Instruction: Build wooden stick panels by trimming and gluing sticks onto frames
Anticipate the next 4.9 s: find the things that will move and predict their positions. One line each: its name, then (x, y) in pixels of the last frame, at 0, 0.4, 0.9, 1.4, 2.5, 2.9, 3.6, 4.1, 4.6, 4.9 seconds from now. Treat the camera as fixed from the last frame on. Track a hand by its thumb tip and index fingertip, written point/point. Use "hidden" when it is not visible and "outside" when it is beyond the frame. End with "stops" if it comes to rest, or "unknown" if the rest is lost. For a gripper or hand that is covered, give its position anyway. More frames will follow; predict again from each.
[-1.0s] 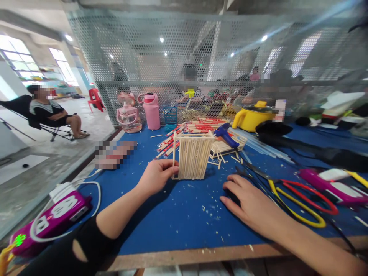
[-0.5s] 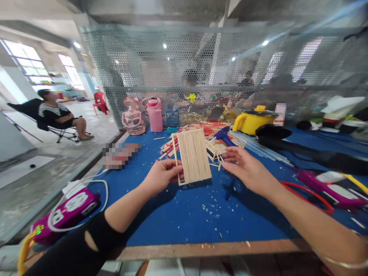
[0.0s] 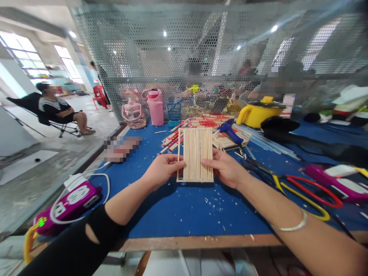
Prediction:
wooden stick panel: (196, 155) (198, 154) (204, 148) (202, 150) (197, 160) (196, 163) (202, 155) (207, 158) stops
left hand: (189, 163)/(189, 163) (191, 163)/(189, 165) (178, 150)/(175, 155) (186, 157)/(186, 156) (189, 153)/(188, 154) (190, 154)/(189, 155) (188, 159)/(186, 156) (177, 148)/(174, 149) (165, 143)/(160, 134) (172, 145)/(168, 137)
right hand: (201, 162)/(199, 150) (201, 161)/(199, 147) (209, 155)/(208, 144) (207, 157)/(205, 145) (197, 167)/(195, 153) (196, 168)/(190, 154) (207, 153)/(204, 143) (208, 149)/(204, 144) (211, 148)/(206, 142) (212, 148)/(207, 142)

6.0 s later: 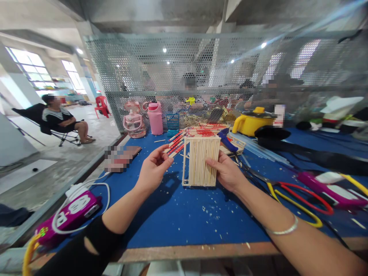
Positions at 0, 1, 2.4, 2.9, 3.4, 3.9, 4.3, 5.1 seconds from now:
wooden stick panel: (201, 162) (197, 181) (192, 168) (190, 159) (191, 158) (192, 160) (195, 159) (197, 183)
left hand: (174, 159)/(170, 146) (190, 173)/(187, 150) (185, 170)/(181, 165) (183, 168)/(181, 159) (185, 168)/(184, 159) (181, 171)/(183, 167) (183, 172)/(182, 169) (164, 158)/(162, 160)
right hand: (205, 159)/(205, 149) (192, 175)/(190, 175) (203, 170)/(207, 167) (201, 166)/(199, 165) (202, 167)/(199, 166) (202, 167)/(201, 165) (204, 165)/(204, 166) (205, 158)/(214, 169)

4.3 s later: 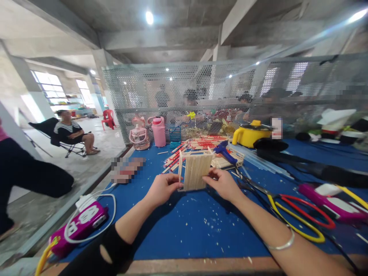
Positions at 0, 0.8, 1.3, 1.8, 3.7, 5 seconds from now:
wooden stick panel: (195, 171) (197, 194) stops
wooden chopstick: hidden hidden hidden (175, 167) (224, 153) (206, 166)
wooden chopstick: hidden hidden hidden hidden (225, 156) (179, 181)
red chopstick wrapper: hidden (176, 159) (188, 159) (184, 172) hidden hidden
left hand: (184, 184)/(184, 181) (167, 169)/(165, 171) (165, 163)/(168, 158) (161, 154)/(159, 154) (142, 233)/(153, 241) (187, 168)/(181, 174)
right hand: (204, 177)/(204, 177) (205, 170)/(214, 180) (224, 157)/(223, 151) (202, 182)/(214, 194) (235, 155)/(228, 158) (206, 170)/(211, 177)

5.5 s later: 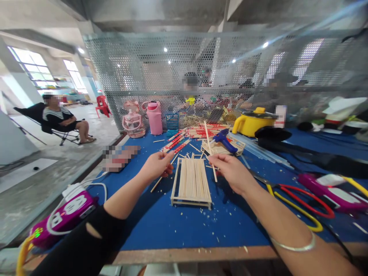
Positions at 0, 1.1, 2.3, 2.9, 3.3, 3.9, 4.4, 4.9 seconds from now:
wooden stick panel: (192, 182) (177, 156) (181, 157) (177, 159) (177, 160) (174, 164) (172, 162) (172, 162)
wooden chopstick: (210, 152) (175, 163) (176, 171) (170, 170) (170, 171) (183, 152) (182, 154) (201, 173)
wooden chopstick: (164, 173) (158, 181) stops
left hand: (179, 155)/(175, 161) (165, 145)/(159, 140) (170, 144)/(165, 137) (163, 145)/(158, 139) (162, 147)/(158, 141) (161, 153)/(156, 146) (160, 154)/(155, 150) (196, 182)/(202, 179)
right hand: (205, 159)/(208, 166) (186, 178)/(190, 188) (178, 187)/(187, 191) (181, 187)/(185, 194) (182, 184)/(184, 191) (193, 169)/(197, 179) (193, 170)/(198, 179) (202, 182)/(210, 191)

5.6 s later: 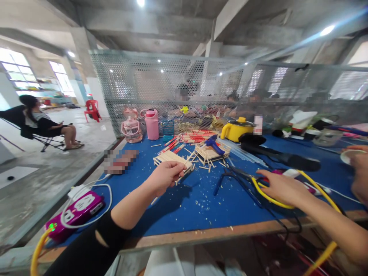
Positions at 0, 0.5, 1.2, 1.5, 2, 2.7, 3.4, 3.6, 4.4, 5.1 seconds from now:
yellow and red scissors: (266, 188) (255, 192) (251, 198) (266, 190) (266, 185) stops
blue-handled cutting pliers: (225, 176) (225, 176) (225, 176) (225, 176) (227, 173) (233, 180) (218, 165) (218, 163) (203, 178) (204, 183)
wooden chopstick: (173, 184) (185, 177) (184, 179) (187, 183) (184, 185) (201, 186) (191, 180) (185, 176) stops
left hand: (189, 164)/(186, 170) (197, 162)/(194, 169) (198, 167)/(194, 174) (199, 170)/(197, 177) (196, 172)/(194, 177) (205, 182)/(204, 192) (199, 172)/(197, 180) (196, 167)/(195, 175) (194, 172)/(194, 182) (195, 174)/(194, 186)
right hand: (264, 185)/(257, 172) (233, 184)/(232, 185) (229, 191)/(226, 192) (262, 187)/(266, 183) (218, 181)/(226, 191) (230, 197)/(217, 178) (220, 202)/(202, 163) (222, 194)/(206, 158) (219, 203)/(202, 174) (213, 196)/(198, 180)

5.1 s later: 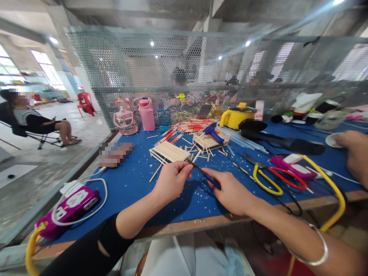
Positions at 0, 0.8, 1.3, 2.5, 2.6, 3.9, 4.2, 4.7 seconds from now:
yellow and red scissors: (271, 175) (271, 175) (271, 175) (271, 175) (255, 165) (221, 181) stops
blue-handled cutting pliers: (202, 173) (229, 173) hidden (222, 163) stops
wooden chopstick: (183, 167) (185, 160) (192, 162) (176, 179) (176, 178) (192, 167) stops
short wooden stick piece: hidden hidden (199, 160) (237, 195) (237, 195) hidden hidden hidden
left hand: (193, 165)/(192, 177) (186, 158)/(187, 166) (197, 162)/(194, 169) (187, 154)/(189, 148) (188, 155)/(191, 152) (196, 167)/(200, 174) (197, 169)/(202, 172) (196, 170)/(199, 170)
right hand: (212, 185)/(196, 171) (232, 180)/(232, 162) (202, 165)/(199, 166) (238, 183)/(237, 184) (248, 165)/(250, 168) (205, 194)/(208, 171) (203, 193)/(205, 169) (203, 187)/(204, 171)

